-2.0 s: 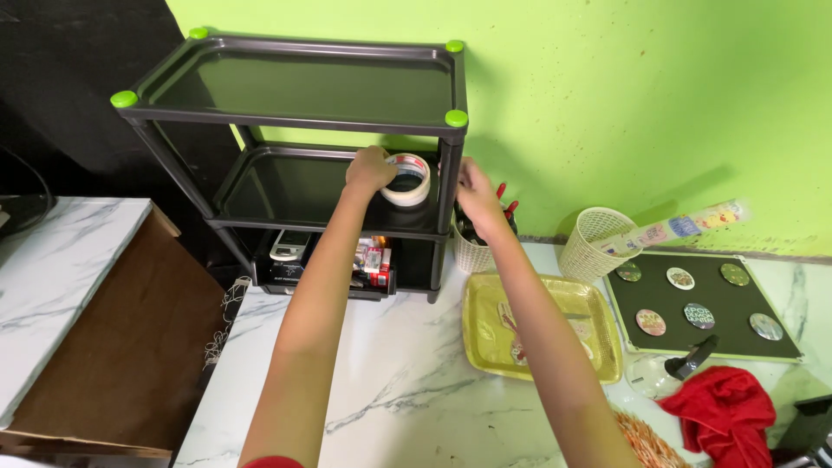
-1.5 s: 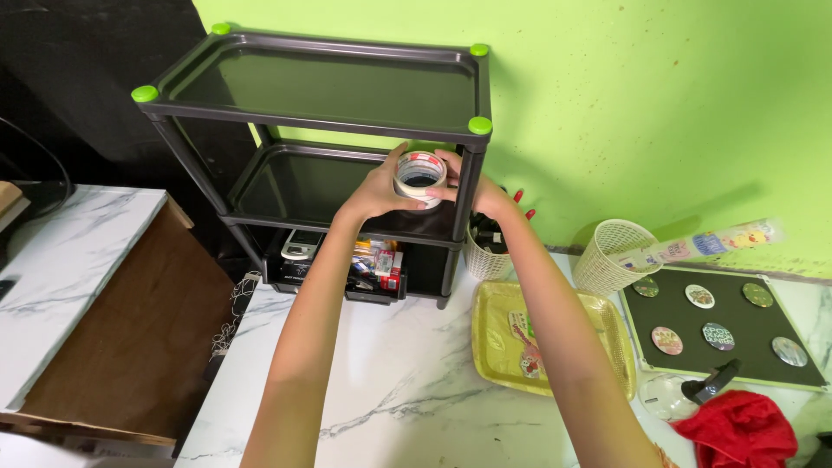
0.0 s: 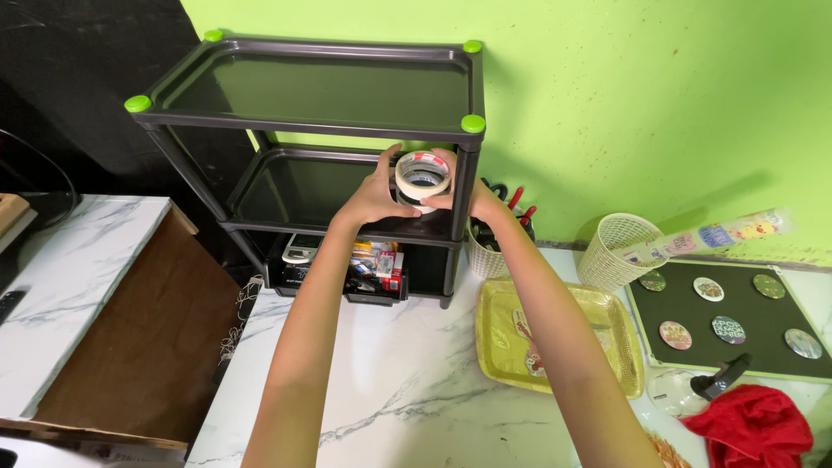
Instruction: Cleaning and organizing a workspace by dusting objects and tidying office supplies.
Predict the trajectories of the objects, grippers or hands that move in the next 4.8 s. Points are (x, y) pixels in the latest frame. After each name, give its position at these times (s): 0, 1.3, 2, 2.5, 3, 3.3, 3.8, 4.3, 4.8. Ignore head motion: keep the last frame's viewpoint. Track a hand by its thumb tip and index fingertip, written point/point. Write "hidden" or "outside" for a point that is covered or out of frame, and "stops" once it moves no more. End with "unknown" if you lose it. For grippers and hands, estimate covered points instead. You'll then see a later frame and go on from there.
left hand: (418, 216)/(399, 143) (426, 212)/(409, 151) (423, 213)/(395, 143) (413, 207)/(385, 164) (546, 375)/(557, 357) outside outside outside outside
right hand: (422, 204)/(434, 150) (419, 204)/(432, 150) (440, 194)/(448, 165) (483, 229)/(489, 198) (550, 381)/(560, 333) outside/(747, 467) outside outside outside

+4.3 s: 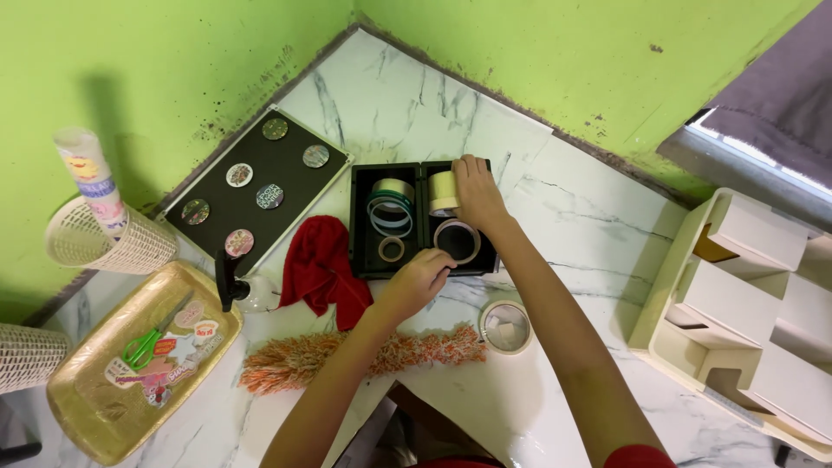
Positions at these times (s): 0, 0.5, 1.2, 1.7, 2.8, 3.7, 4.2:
pale yellow wide tape roll: (445, 191) (459, 181) (500, 193) (384, 262) outside outside outside
tan packing tape roll: (456, 241) (463, 232) (489, 235) (368, 308) outside outside outside
left hand: (446, 272)/(450, 264) (461, 248)/(460, 251) (491, 235)/(481, 236) (380, 282)/(377, 260) outside outside outside
right hand: (457, 201)/(455, 165) (461, 196)/(469, 163) (498, 198)/(530, 164) (405, 242)/(412, 227) outside outside outside

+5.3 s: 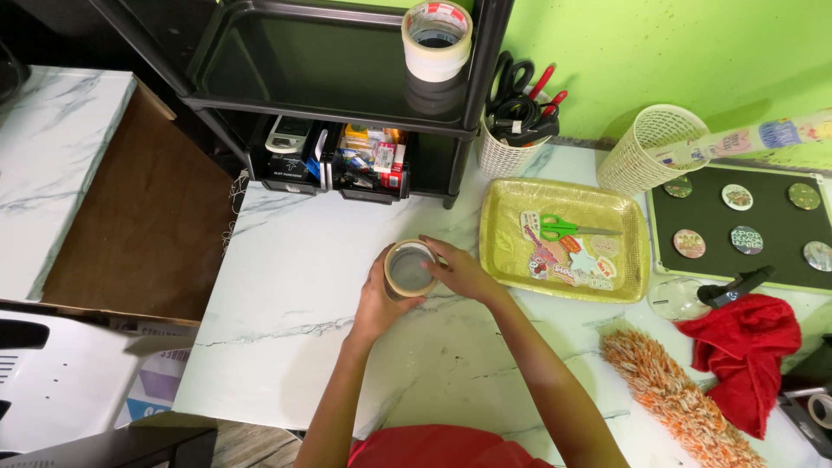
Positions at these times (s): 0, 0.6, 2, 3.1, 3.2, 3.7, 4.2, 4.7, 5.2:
pale yellow wide tape roll: (411, 268) (403, 264) (373, 2) hidden hidden hidden hidden hidden (362, 22)
tan packing tape roll: (410, 283) (403, 278) (376, 41) hidden hidden hidden hidden hidden (367, 68)
green and blue thin tape rolls: outside outside outside outside outside outside (807, 396) (803, 416) (506, 343)
small red tape roll: (820, 409) (820, 409) (820, 409) (820, 409) (820, 409) (784, 405) (748, 401) (713, 397) (481, 339)
clear tape roll: outside outside outside outside outside outside outside outside (518, 350)
left hand: (424, 301)/(391, 247) (421, 299)/(380, 234) (404, 61)/outside outside/(753, 462) outside (770, 446)/(788, 433) (770, 446)/(793, 424) (739, 404)/(730, 400) (493, 341)/(490, 324)
right hand: (424, 269)/(421, 239) (417, 305)/(422, 224) (383, 120)/(391, 80) outside/(778, 453) outside outside (818, 408)/outside outside (518, 334)/(524, 317)

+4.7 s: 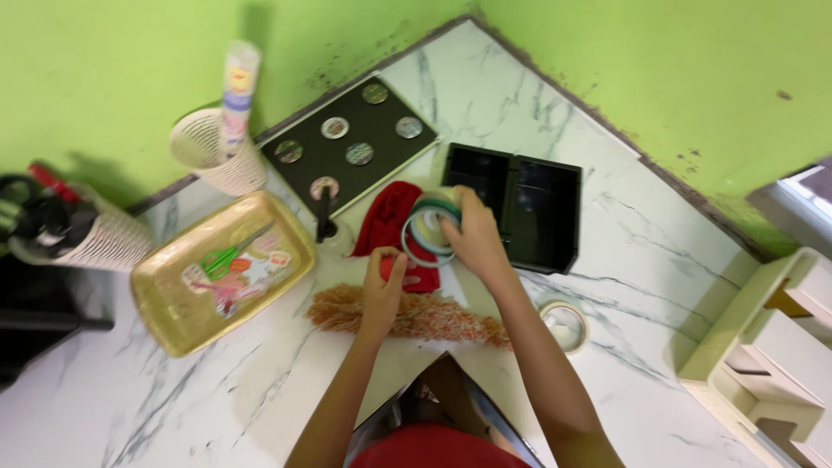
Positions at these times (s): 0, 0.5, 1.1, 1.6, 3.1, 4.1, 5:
green and blue thin tape rolls: (430, 230) (246, 372) (183, 420) (41, 467) outside outside outside
small red tape roll: (389, 266) (210, 397) (158, 438) outside outside outside outside
clear tape roll: (439, 203) (236, 378) (160, 436) hidden (178, 437) (178, 437) (110, 434)
left hand: (403, 256)/(404, 256) (231, 382)/(216, 372) (176, 422)/(163, 414) (44, 457)/(35, 453) outside outside (175, 437)/(109, 402)
right hand: (445, 218)/(456, 189) (264, 347)/(264, 327) (207, 385)/(198, 374) outside outside outside (169, 434)/(87, 400)

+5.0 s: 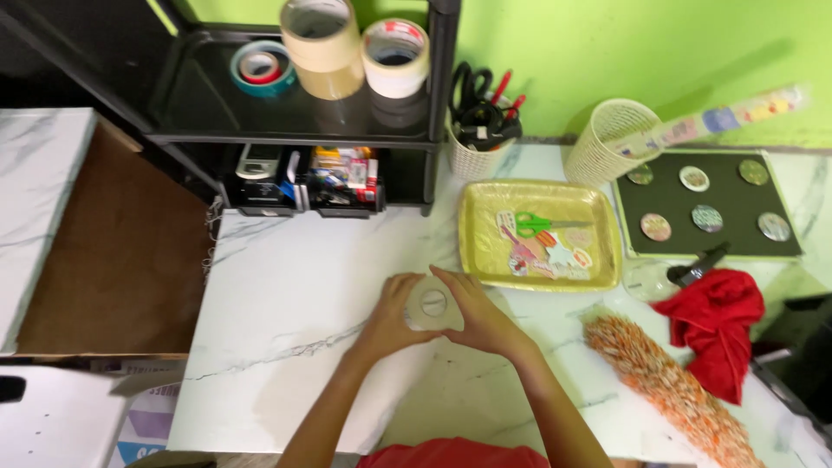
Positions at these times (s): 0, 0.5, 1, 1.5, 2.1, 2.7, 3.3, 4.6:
clear tape roll: (433, 303) (208, 105) (223, 83) (200, 97) (200, 97) hidden hidden hidden
orange and white fluffy duster: (667, 389) (667, 389) (667, 389) (667, 389) (667, 389) outside outside outside
black two-compartment bin: (798, 360) (798, 360) (798, 360) (798, 360) (798, 360) (798, 360) (770, 366) (579, 266)
left hand: (439, 335)/(423, 274) (251, 131)/(175, 86) (253, 110)/(195, 75) (306, 224)/(290, 191) (489, 382)/(494, 365) (620, 437)/(619, 409) (806, 445)/(806, 417) (529, 330)/(540, 342)
right hand: (444, 332)/(435, 267) (310, 223)/(291, 166) (263, 117)/(261, 97) (312, 235)/(294, 204) (543, 357)/(549, 324) outside/(707, 467) outside outside

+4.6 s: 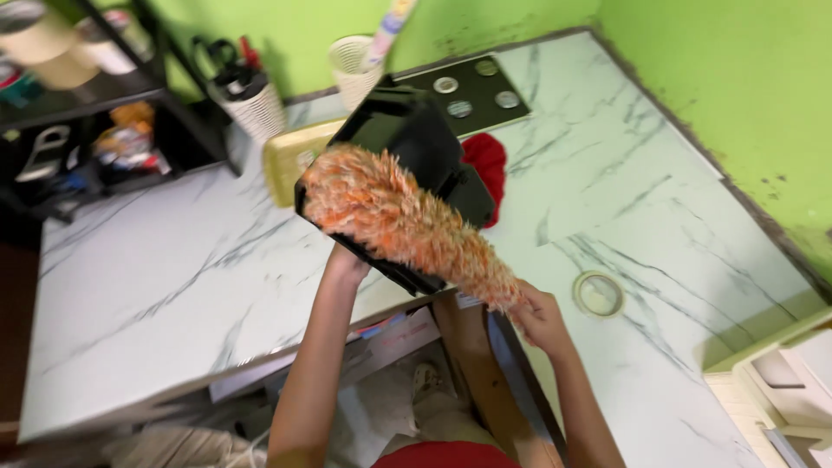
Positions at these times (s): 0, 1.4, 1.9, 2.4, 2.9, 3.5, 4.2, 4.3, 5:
orange and white fluffy duster: (410, 224) (408, 275) (422, 265) (353, 308) (354, 311) (354, 358) (354, 425) (382, 367) (387, 352)
black two-compartment bin: (403, 175) (263, 303) (248, 300) (223, 282) (239, 281) (250, 279) (262, 288) (271, 295) (303, 364)
left hand: (357, 227)/(364, 229) (277, 332)/(292, 322) (191, 359)/(215, 324) (248, 308)/(227, 287) (262, 302)/(242, 281) (262, 320)/(272, 286) (262, 328)/(279, 296) (262, 337)/(283, 305) (292, 371)/(316, 354)
right hand: (512, 303)/(499, 285) (459, 347)/(452, 328) (471, 341)/(464, 324) (448, 350)/(437, 328) (443, 347)/(421, 331) (432, 375)/(408, 353) (487, 411)/(447, 394) (520, 408)/(495, 394) (490, 350)/(460, 344)

